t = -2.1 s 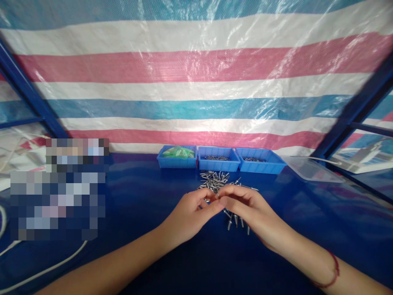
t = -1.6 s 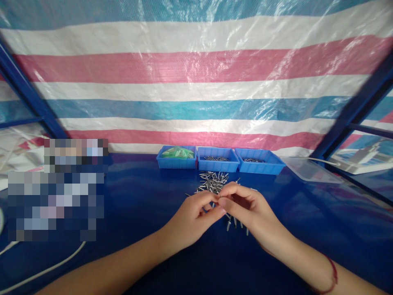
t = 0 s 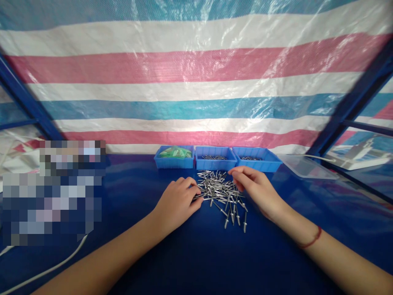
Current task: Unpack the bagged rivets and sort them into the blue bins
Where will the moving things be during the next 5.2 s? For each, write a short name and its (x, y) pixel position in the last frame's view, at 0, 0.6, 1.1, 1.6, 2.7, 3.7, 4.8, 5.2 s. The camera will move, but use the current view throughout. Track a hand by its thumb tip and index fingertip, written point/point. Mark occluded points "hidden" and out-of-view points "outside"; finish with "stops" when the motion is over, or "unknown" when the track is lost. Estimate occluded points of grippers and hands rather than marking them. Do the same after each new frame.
silver blind rivet: (200, 195) (214, 188) (214, 192) (210, 189) hidden hidden hidden hidden
left hand: (202, 197)/(200, 196) (210, 193)/(214, 197) (213, 197)/(215, 197) (209, 193)/(210, 182) (196, 188)/(197, 192) (219, 196)/(219, 198) (207, 205)/(212, 201) (210, 203)/(210, 207)
right hand: (231, 172)/(229, 175) (217, 192)/(217, 192) (218, 192)/(216, 195) (219, 190)/(220, 198) (227, 178)/(225, 182) (220, 193)/(219, 196) (254, 155)/(251, 160) (231, 174)/(227, 179)

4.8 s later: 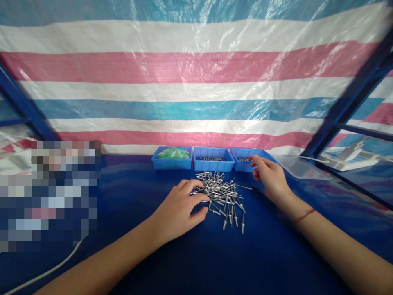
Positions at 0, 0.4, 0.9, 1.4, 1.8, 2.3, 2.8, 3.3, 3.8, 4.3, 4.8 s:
silver blind rivet: hidden hidden (211, 197) (210, 196) (212, 194) (210, 191) (248, 159) hidden hidden hidden hidden
left hand: (205, 206)/(210, 202) (208, 205)/(208, 208) (211, 200)/(209, 185) (214, 201)/(215, 201) (215, 201)/(216, 201) (209, 196)/(210, 190) (199, 201)/(201, 198) (199, 196)/(197, 199) (203, 193)/(204, 197) (210, 199)/(210, 201) (207, 195)/(207, 196)
right hand: (252, 156)/(248, 161) (229, 175)/(225, 180) (214, 200)/(208, 202) (212, 196)/(211, 200) (216, 195)/(214, 195) (214, 194)/(212, 201) (252, 157)/(251, 163) (231, 173)/(227, 179) (215, 196)/(212, 196) (217, 195)/(214, 198) (217, 194)/(215, 198)

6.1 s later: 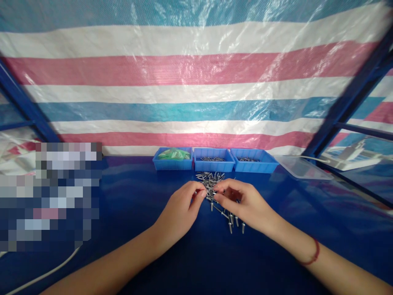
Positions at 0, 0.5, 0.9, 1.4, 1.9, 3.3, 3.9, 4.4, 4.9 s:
silver blind rivet: (208, 191) (213, 190) (208, 193) (237, 159) hidden hidden hidden hidden hidden
silver blind rivet: hidden hidden hidden hidden hidden (213, 194) (210, 195) (249, 161) hidden
left hand: (204, 191)/(206, 196) (210, 198)/(211, 193) (208, 195)/(208, 196) (211, 207)/(212, 204) (216, 214)/(210, 205) (212, 200)/(213, 203) (210, 198)/(208, 199) (206, 200)/(211, 199) (211, 207)/(220, 203)
right hand: (216, 195)/(214, 192) (218, 192)/(216, 194) (216, 195)/(214, 199) (237, 167)/(234, 172) (251, 157)/(247, 163) (219, 195)/(214, 197) (213, 200)/(213, 209) (254, 159)/(253, 162) (244, 165)/(240, 165)

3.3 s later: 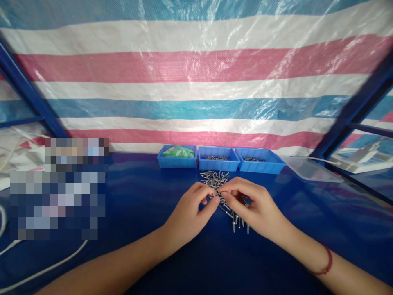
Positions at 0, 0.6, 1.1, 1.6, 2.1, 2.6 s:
silver blind rivet: (218, 193) (215, 194) (255, 161) hidden hidden hidden
left hand: (217, 199)/(218, 202) (215, 197)/(213, 198) (211, 199)/(216, 198) (216, 207)/(225, 202) (214, 200)/(213, 203) (216, 198)/(214, 192)
right hand: (225, 195)/(219, 197) (219, 200)/(218, 208) (261, 159)/(260, 162) (250, 165)/(246, 164) (229, 188)/(221, 189) (221, 195)/(213, 195)

